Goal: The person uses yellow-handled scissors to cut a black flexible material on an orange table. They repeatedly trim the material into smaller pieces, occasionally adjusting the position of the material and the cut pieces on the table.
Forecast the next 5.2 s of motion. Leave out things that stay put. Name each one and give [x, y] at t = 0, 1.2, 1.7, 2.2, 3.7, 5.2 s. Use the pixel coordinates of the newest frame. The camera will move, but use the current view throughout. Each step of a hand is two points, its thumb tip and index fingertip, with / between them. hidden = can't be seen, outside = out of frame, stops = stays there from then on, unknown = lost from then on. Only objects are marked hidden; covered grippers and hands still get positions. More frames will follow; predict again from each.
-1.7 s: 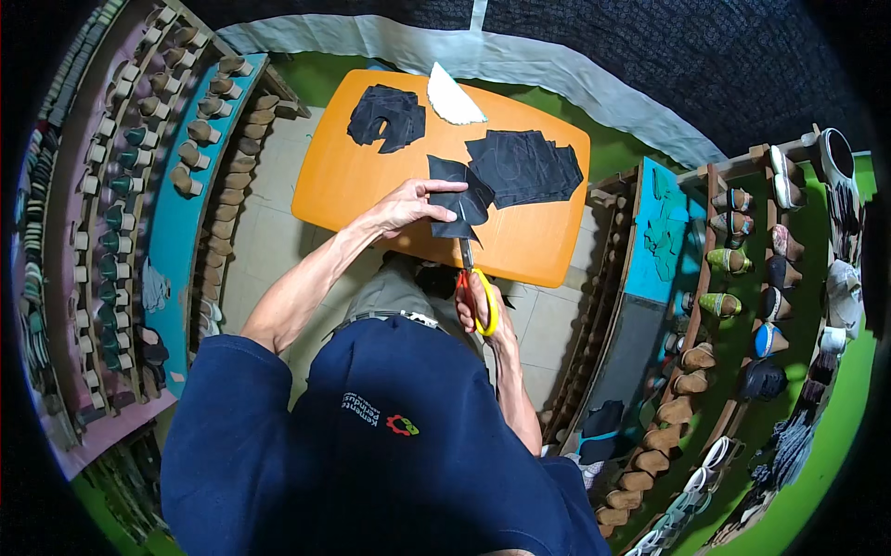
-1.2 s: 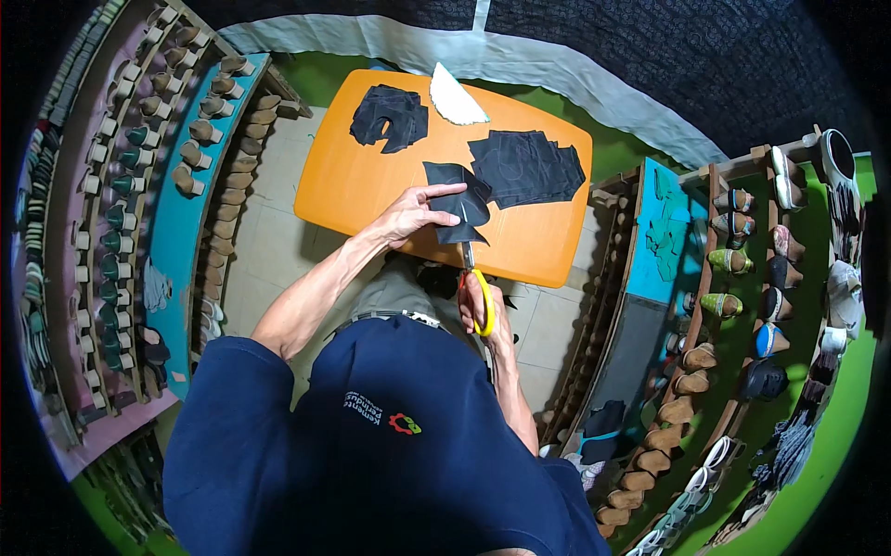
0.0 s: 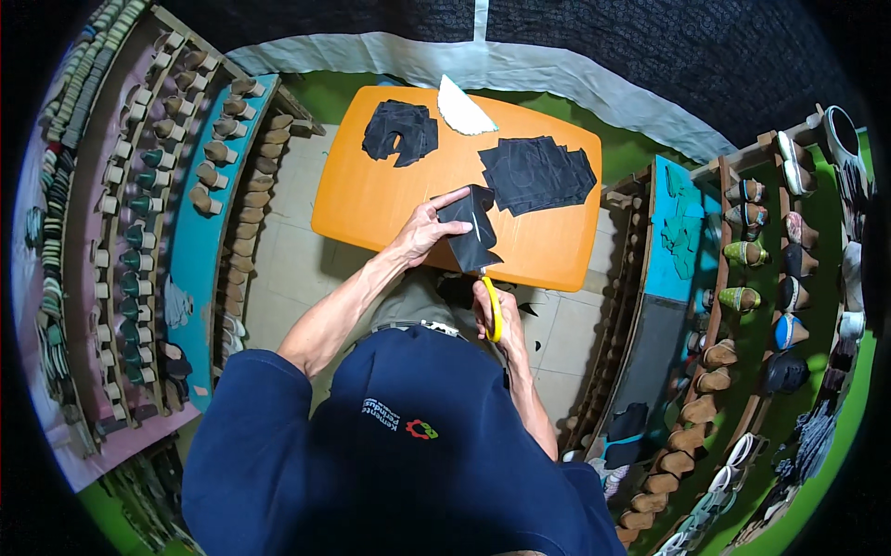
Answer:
yellow and orange handled scissors: [487, 285] [489, 324] [481, 274] [488, 273] [480, 256] [494, 251]
black material piece: [472, 228] [459, 190] [471, 216] [469, 209] [462, 184] [462, 178]
left hand: [470, 230]/[470, 194] [456, 183]/[454, 169] [463, 205]/[461, 186] [459, 204]/[458, 194] [471, 192]/[456, 169] [477, 197]/[466, 166]
right hand: [475, 282]/[480, 307] [487, 333]/[481, 341] [502, 286]/[457, 292] [496, 281]/[470, 293] [471, 258]/[464, 279] [479, 254]/[484, 278]

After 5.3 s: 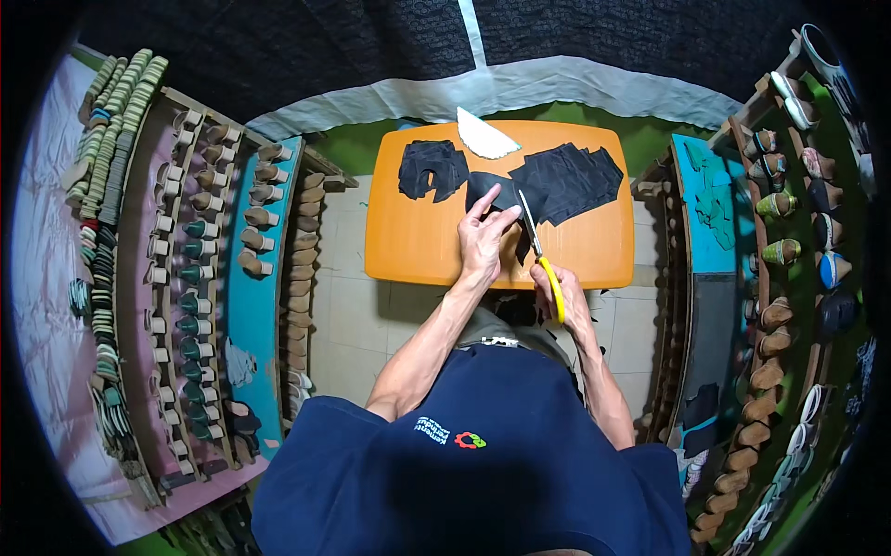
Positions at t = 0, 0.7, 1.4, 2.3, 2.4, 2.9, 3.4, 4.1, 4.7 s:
yellow and orange handled scissors: [542, 260] [545, 251] [543, 248] [566, 225] [563, 224] [532, 265] [536, 270] stops
black material piece: [498, 199] [507, 197] [513, 200] [513, 233] [516, 234] [499, 204] [506, 206] stops
left hand: [516, 213]/[500, 188] [522, 208]/[508, 185] [524, 210]/[511, 190] [495, 236]/[477, 216] [505, 235]/[502, 218] [500, 201]/[501, 175] [515, 211]/[516, 177] stops
right hand: [530, 266]/[539, 289] [537, 256]/[538, 278] [534, 249]/[537, 277] [532, 240]/[551, 234] [525, 239]/[545, 234] [519, 273]/[525, 284] [522, 278]/[530, 291] stops

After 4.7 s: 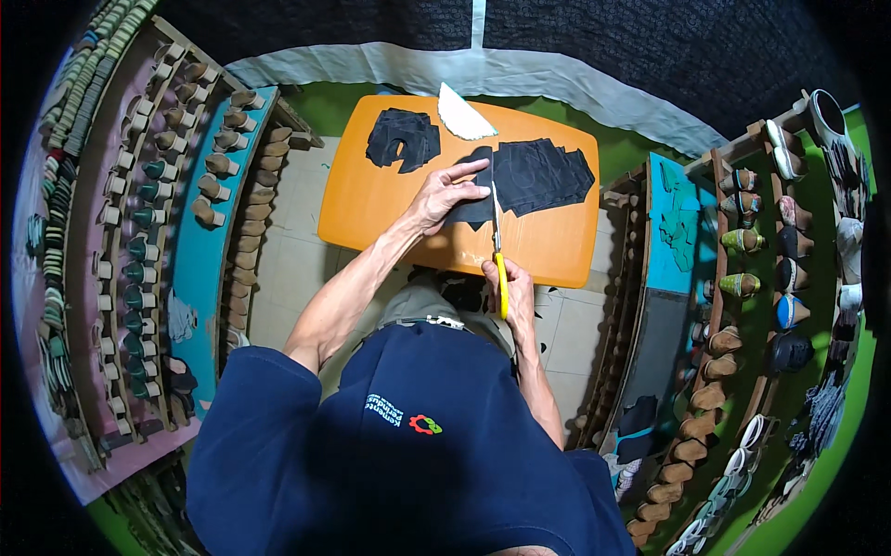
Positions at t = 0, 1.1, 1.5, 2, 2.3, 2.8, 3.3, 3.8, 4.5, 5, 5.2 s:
yellow and orange handled scissors: [498, 256] [505, 242] [507, 234] [505, 225] [503, 223] [498, 218] [433, 230] [426, 216] stops
white half-moon piece: [462, 115] [462, 115] [462, 115] [462, 115] [462, 115] [462, 115] [462, 115] [462, 115] [461, 114] [559, 174] [615, 265]
black cut-out shoe upper: hidden hidden hidden hidden hidden hidden [405, 165] [411, 151] stops
left hand: [485, 197]/[489, 165] [493, 191]/[496, 167] [497, 195]/[501, 171] [500, 193]/[502, 165] [498, 194]/[501, 167] [483, 194]/[483, 166] [410, 169]/[393, 143] [401, 164]/[390, 154] [385, 154]/[376, 155] [371, 155]/[351, 148] [376, 158]/[349, 151]
right hand: [482, 262]/[489, 281] [489, 246]/[491, 264] [492, 236]/[493, 255] [491, 228]/[494, 249] [487, 223]/[491, 248] [483, 216]/[484, 244] [431, 243]/[449, 230] [439, 206]/[449, 208] [468, 146]/[492, 130] [548, 206]/[546, 207] [591, 283]/[591, 288]

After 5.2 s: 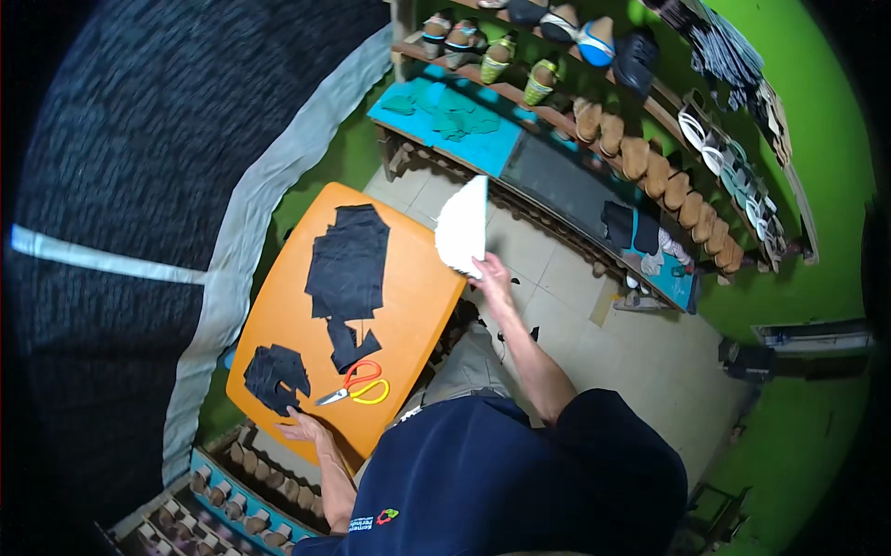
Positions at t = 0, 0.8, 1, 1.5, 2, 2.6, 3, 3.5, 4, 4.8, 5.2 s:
yellow and orange handled scissors: [354, 388] [349, 388] [349, 388] [353, 389] [353, 392] [374, 355] [365, 354] [402, 364] [422, 364] [423, 361] [428, 359]
black material piece: [349, 345] [349, 345] [349, 345] [341, 344] [314, 417] [330, 407] [332, 405] [357, 380] [333, 365] [355, 358] [349, 353]
white half-moon piece: [462, 227] [565, 178] stops
left hand: [287, 405]/[275, 424] [361, 378]/[341, 394] [356, 376]/[345, 381] [336, 356]/[331, 351] [337, 420]/[328, 409] [356, 408]/[333, 404] [351, 405]/[334, 406] [365, 384]/[340, 378] [338, 354]/[318, 342] [367, 343]/[338, 326] [364, 342]/[334, 324]
right hand: [470, 258]/[475, 252] [506, 215]/[508, 213] [439, 287]/[438, 284] [384, 389]/[373, 377] [382, 384]/[367, 374] [395, 351]/[385, 335] [379, 352]/[377, 333] [405, 373]/[425, 363] [424, 374]/[435, 362] [421, 375]/[437, 362] [427, 372]/[447, 359]

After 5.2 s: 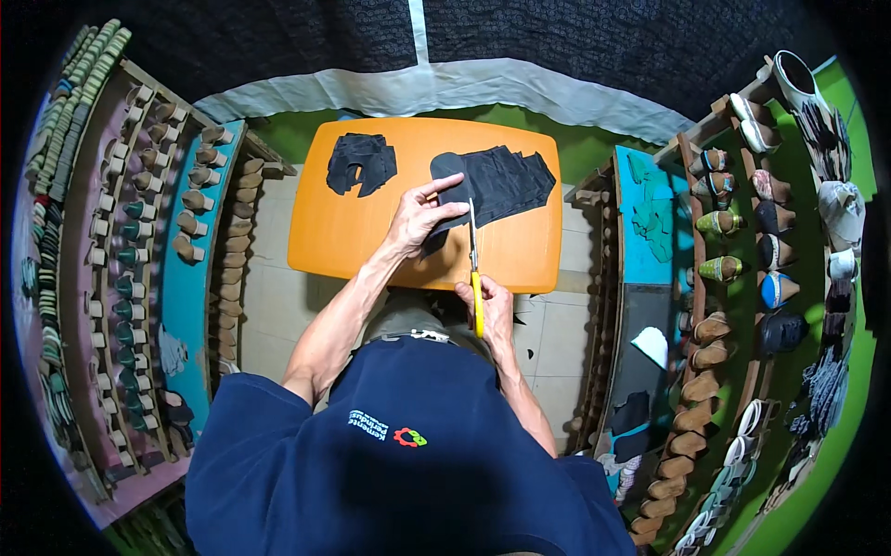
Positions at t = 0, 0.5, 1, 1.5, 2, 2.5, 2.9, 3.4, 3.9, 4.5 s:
black material piece: [450, 199] [454, 206] [459, 214] [433, 220] [437, 230] stops
left hand: [463, 211]/[463, 180] [468, 225]/[465, 185] [472, 231]/[468, 188] [443, 212]/[448, 193] [445, 233]/[460, 201] [444, 231]/[460, 199] [444, 229]/[459, 198] [446, 221]/[450, 202] [450, 227]/[453, 210] [442, 223]/[451, 205]
right hand: [454, 283]/[470, 300] [458, 278]/[474, 295] [462, 270]/[475, 289] [467, 288]/[466, 300] [462, 283]/[462, 298] [462, 280]/[466, 299] [463, 280]/[469, 299] [467, 279]/[467, 297] [467, 269]/[462, 288] [465, 269]/[470, 291]

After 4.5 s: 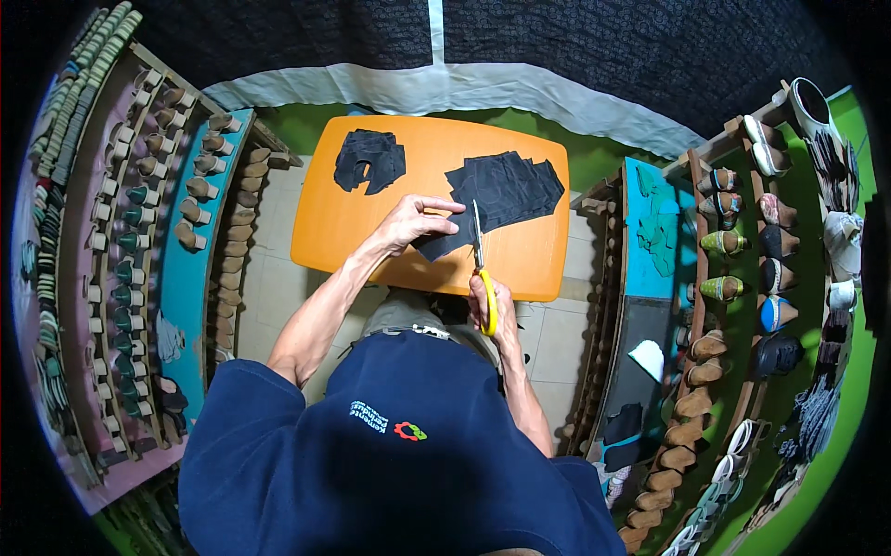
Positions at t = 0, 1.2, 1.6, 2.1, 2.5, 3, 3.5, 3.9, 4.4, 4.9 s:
yellow and orange handled scissors: [482, 271] [480, 269] [490, 268] [467, 283] [465, 283] [461, 281] [457, 276] [460, 276] [459, 282] [457, 283]
black material piece: [448, 236] [437, 239] [422, 199] [432, 201] [436, 203] [431, 197] [437, 199] [436, 201] [431, 217] [430, 219]
left hand: [451, 229]/[460, 211] [445, 235]/[459, 212] [411, 208]/[407, 192] [441, 222]/[447, 194] [440, 229]/[451, 194] [435, 230]/[445, 195] [437, 233]/[448, 197] [439, 220]/[446, 194] [426, 222]/[443, 199] [427, 229]/[446, 200]
right hand: [471, 276]/[475, 298] [471, 273]/[474, 296] [477, 273]/[483, 298] [452, 291]/[459, 306] [446, 294]/[457, 306] [442, 295]/[460, 310] [440, 290]/[459, 308] [444, 290]/[461, 309] [445, 301]/[463, 315] [444, 297]/[457, 317]

